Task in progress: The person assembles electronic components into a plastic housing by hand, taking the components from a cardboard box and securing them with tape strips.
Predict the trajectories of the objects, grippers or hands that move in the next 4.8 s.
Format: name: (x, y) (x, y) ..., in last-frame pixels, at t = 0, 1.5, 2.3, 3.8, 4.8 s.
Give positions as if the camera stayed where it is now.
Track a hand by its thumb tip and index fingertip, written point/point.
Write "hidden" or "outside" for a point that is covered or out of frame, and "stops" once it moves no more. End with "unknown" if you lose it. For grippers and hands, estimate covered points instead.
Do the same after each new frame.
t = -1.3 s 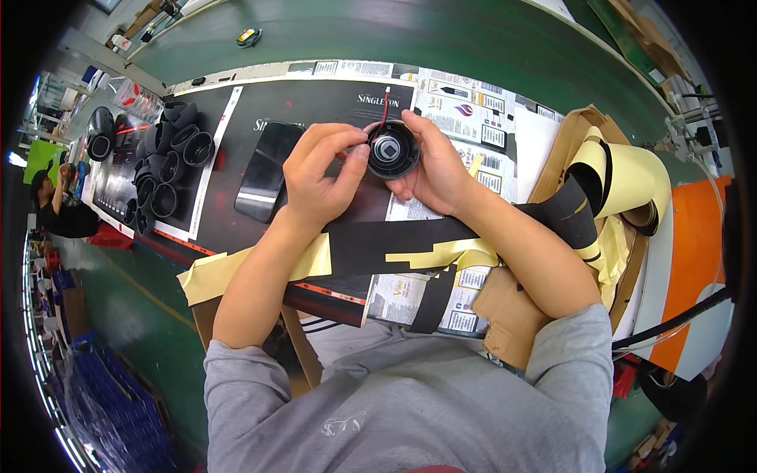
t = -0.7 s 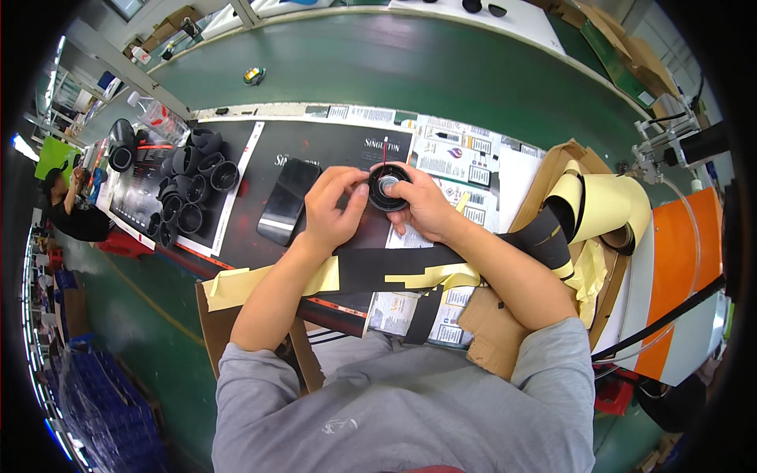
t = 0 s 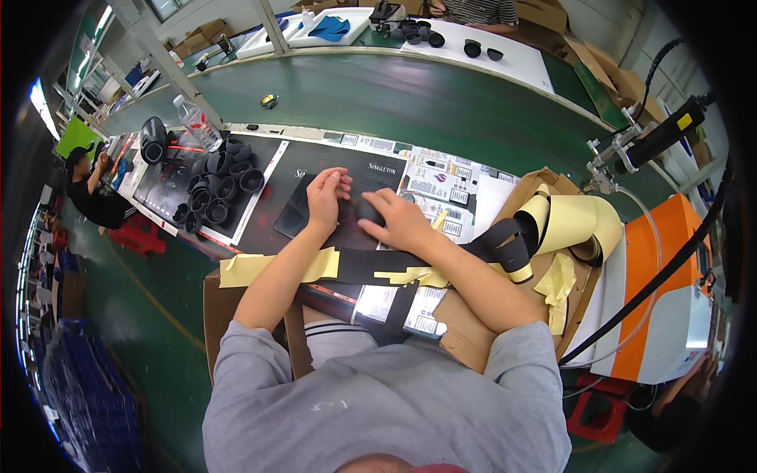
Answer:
black round housing with speaker: (368, 209) (277, 110) stops
black plastic cup housing: (251, 181) (249, 186) (375, 179) (359, 188) (376, 195)
left hand: (332, 173)/(345, 170) (252, 188)/(238, 185) (356, 178)/(370, 162) (351, 173)/(378, 158) (364, 172)/(397, 174)
right hand: (365, 224)/(363, 196) (365, 218)/(363, 218) (393, 177)/(390, 181) (418, 180)/(404, 182) (414, 182)/(420, 171)

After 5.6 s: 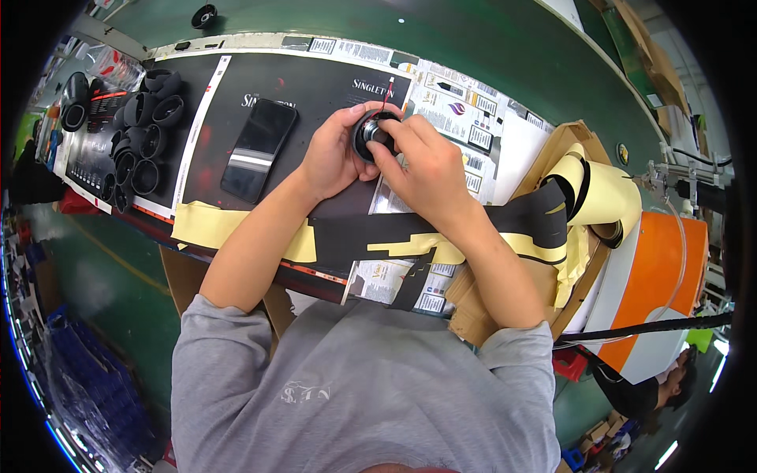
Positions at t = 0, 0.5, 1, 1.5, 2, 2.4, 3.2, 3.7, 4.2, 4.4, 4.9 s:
black plastic cup housing: (374, 134) (374, 137) (378, 131) (397, 120) (403, 127) (402, 133) (400, 126) (402, 129) (412, 119) (412, 123) (383, 123)
small silver speaker with wires: (374, 130) (371, 133) (372, 128) hidden hidden hidden hidden hidden (417, 116) (410, 119) (384, 117)
left hand: (355, 105)/(397, 115) (359, 108)/(397, 118) (349, 100)/(390, 92) (385, 131)/(388, 113) (390, 136)/(394, 120) (387, 141)/(392, 128) (396, 140)/(391, 126) (391, 143)/(394, 133) (382, 121)/(382, 101) (391, 124)/(393, 103) (392, 118)/(396, 105)
right hand: (377, 148)/(385, 128) (378, 148)/(381, 132) (372, 143)/(386, 111) (388, 127)/(400, 105) (376, 133)/(406, 100) (376, 139)/(404, 108) (388, 130)/(392, 110) (388, 133)/(397, 113) (426, 106)/(405, 89) (435, 111)/(408, 79) (430, 141)/(424, 125)

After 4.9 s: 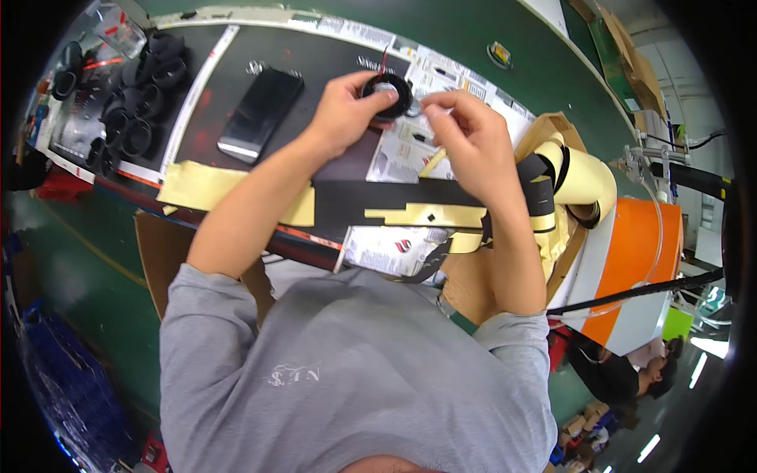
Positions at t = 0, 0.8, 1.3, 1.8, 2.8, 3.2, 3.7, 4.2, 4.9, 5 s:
black plastic cup housing: (387, 96) (387, 96) (386, 96) (398, 102) (396, 97) (468, 30) (452, 15) stops
small silver speaker with wires: (386, 92) (361, 97) (362, 94) (370, 94) (384, 86) (459, 31) (464, 28) (475, 21) stops
black tape strip with yellow backing: (367, 203) (367, 216) (363, 209) (363, 209) (363, 209) (363, 209) (363, 209) (353, 204) (351, 196) (350, 194)
left hand: (394, 93)/(397, 83) (405, 93)/(407, 77) (400, 93)/(407, 79) (396, 117)/(418, 89) (391, 108)/(408, 78) (401, 98)/(414, 91) (396, 100)/(407, 96) (370, 96)/(384, 85) (136, 139)/(127, 125) (127, 132)/(125, 119)
right hand: (435, 109)/(429, 97) (394, 250)/(386, 241) (425, 183)/(427, 173) (416, 115)/(418, 108) (415, 95)/(413, 92) (477, 34)/(475, 38) (454, 229)/(452, 215) (430, 240)/(429, 224) (377, 227)/(376, 207) (333, 214)/(326, 187)

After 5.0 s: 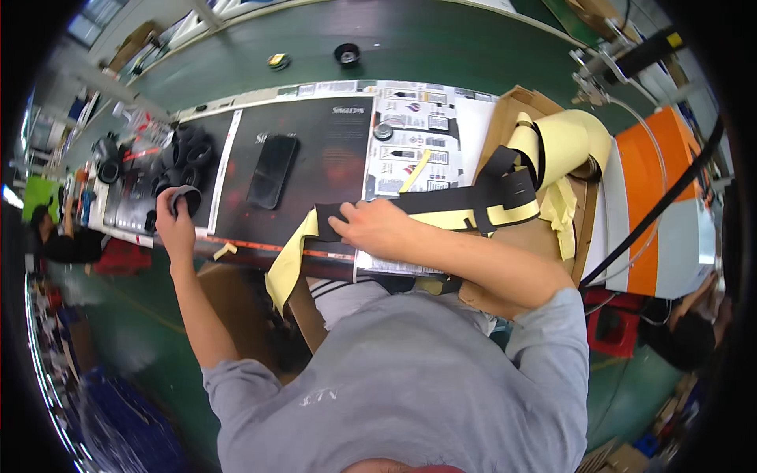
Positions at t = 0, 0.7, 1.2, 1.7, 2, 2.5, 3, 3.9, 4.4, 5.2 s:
black plastic cup housing: (184, 201) (352, 143) (337, 135) (334, 126) (352, 127) (363, 135) (367, 140) (371, 134) (374, 128) (375, 141)
small silver speaker with wires: (382, 131) (381, 132) (378, 134) (383, 112) (358, 116) (346, 127) (355, 131) (360, 127) hidden hidden
left hand: (179, 198)/(175, 189) (351, 124)/(364, 123) (336, 116)/(355, 113) (315, 111)/(341, 101) (323, 110)/(352, 102) (338, 115)/(374, 117) (348, 123)/(380, 128) (341, 116)/(374, 114) (371, 143)/(371, 126) (382, 146)/(378, 135)
right hand: (351, 237)/(340, 216) (383, 144)/(387, 129) (384, 149)/(387, 136) (395, 127)/(397, 112) (373, 136)/(376, 118) (367, 147)/(367, 128) (368, 150)/(373, 134) (371, 133)/(371, 123) (372, 138)/(374, 112) (384, 120)/(370, 129)

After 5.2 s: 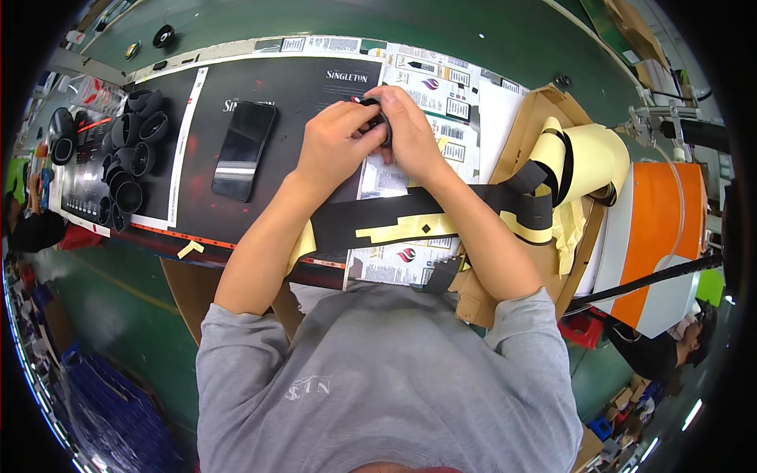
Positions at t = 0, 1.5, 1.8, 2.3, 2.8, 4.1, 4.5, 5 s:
black plastic cup housing: (374, 122) (389, 119) (348, 118) (356, 117) (367, 114) (450, 22) (440, 19) (419, 15)
small silver speaker with wires: hidden (390, 119) (349, 117) (354, 115) (366, 112) (452, 25) (441, 22) (421, 18)
small silver speaker with wires: (563, 82) (563, 82) (563, 82) (563, 82) (563, 82) (563, 82) (384, 0) (345, 26)
left hand: (381, 127)/(377, 113) (367, 100)/(360, 76) (371, 98)/(372, 85) (365, 98)/(379, 85) (369, 97)/(387, 88) (375, 106)/(378, 82) (376, 113)/(383, 96) (359, 83)/(356, 65)
right hand: (389, 96)/(367, 103) (414, 89)/(385, 74) (422, 167)/(425, 157) (439, 248)/(430, 232) (449, 239)/(454, 233) (458, 23)/(460, 19) outside (381, 25)/(374, 23)

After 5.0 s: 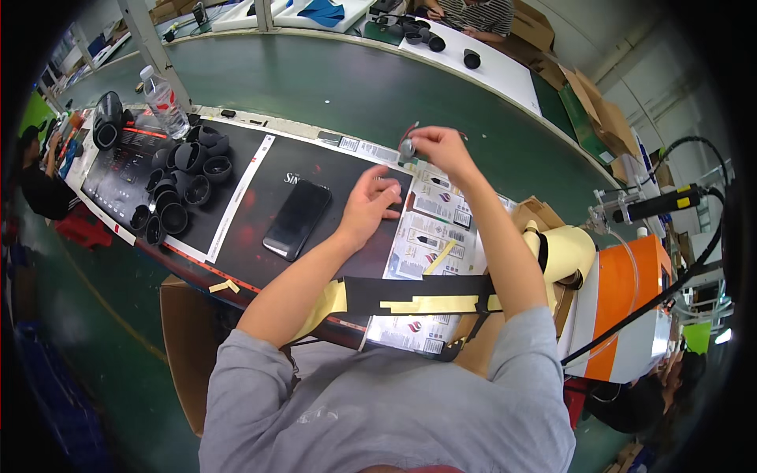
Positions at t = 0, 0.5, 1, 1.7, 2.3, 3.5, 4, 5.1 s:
black plastic cup housing: (173, 218) (173, 218) (174, 208) (322, 303) (266, 366) (406, 220) (413, 210) (418, 215)
small silver speaker with wires: (407, 148) (407, 231) (418, 240) (446, 225) (443, 227) (484, 197) (426, 212) (423, 214)
left hand: (394, 187)/(390, 171) (393, 190)/(396, 195) (195, 188)/(178, 188) (323, 297)/(331, 294) (288, 368)/(283, 370) (405, 219)/(414, 205) (395, 194)/(415, 195) (399, 197)/(421, 201)
right hand: (413, 142)/(408, 139) (394, 228)/(400, 214) (397, 227)/(402, 217) (407, 214)/(409, 206) (403, 214)/(406, 207) (458, 196)/(463, 190) (418, 223)/(427, 210) (412, 221)/(419, 214)

